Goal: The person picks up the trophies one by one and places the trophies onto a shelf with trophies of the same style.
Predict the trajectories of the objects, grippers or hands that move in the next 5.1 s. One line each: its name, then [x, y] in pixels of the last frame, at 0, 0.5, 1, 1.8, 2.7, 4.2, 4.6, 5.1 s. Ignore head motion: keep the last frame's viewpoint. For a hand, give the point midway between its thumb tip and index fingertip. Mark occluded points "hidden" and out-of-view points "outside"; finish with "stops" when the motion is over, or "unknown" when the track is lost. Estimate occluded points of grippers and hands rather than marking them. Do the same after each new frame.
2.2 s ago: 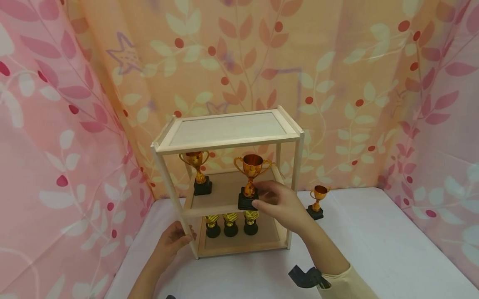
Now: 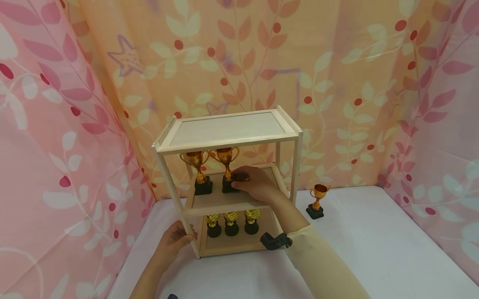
right hand: [231, 178] [231, 179] [230, 179] [238, 178] [251, 199] [310, 201] [327, 190] [338, 188]

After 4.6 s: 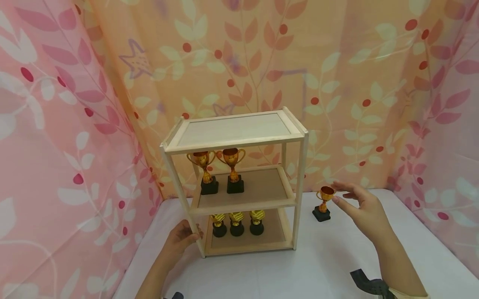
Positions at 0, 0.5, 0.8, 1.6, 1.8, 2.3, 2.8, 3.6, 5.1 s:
gold cup trophy with black base: [324, 203] [324, 203] [324, 203] [324, 203] [324, 203] [324, 203] [325, 201] [333, 194] [337, 190]
right hand: [333, 192] [345, 190] [350, 195] [333, 204] [328, 207] [325, 210] [326, 209] [332, 202] [334, 204]

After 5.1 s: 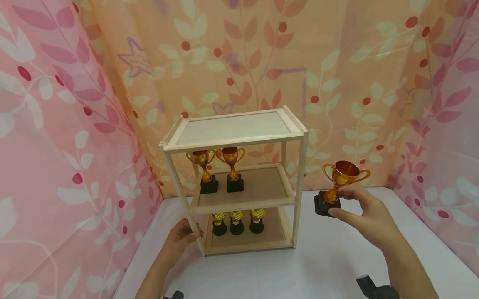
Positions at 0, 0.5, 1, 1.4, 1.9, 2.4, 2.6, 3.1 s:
gold cup trophy with black base: [337, 189] [311, 196] [274, 189] [265, 175] [261, 167] stops
right hand: [333, 203] [308, 211] [273, 204] [263, 188] [261, 176] stops

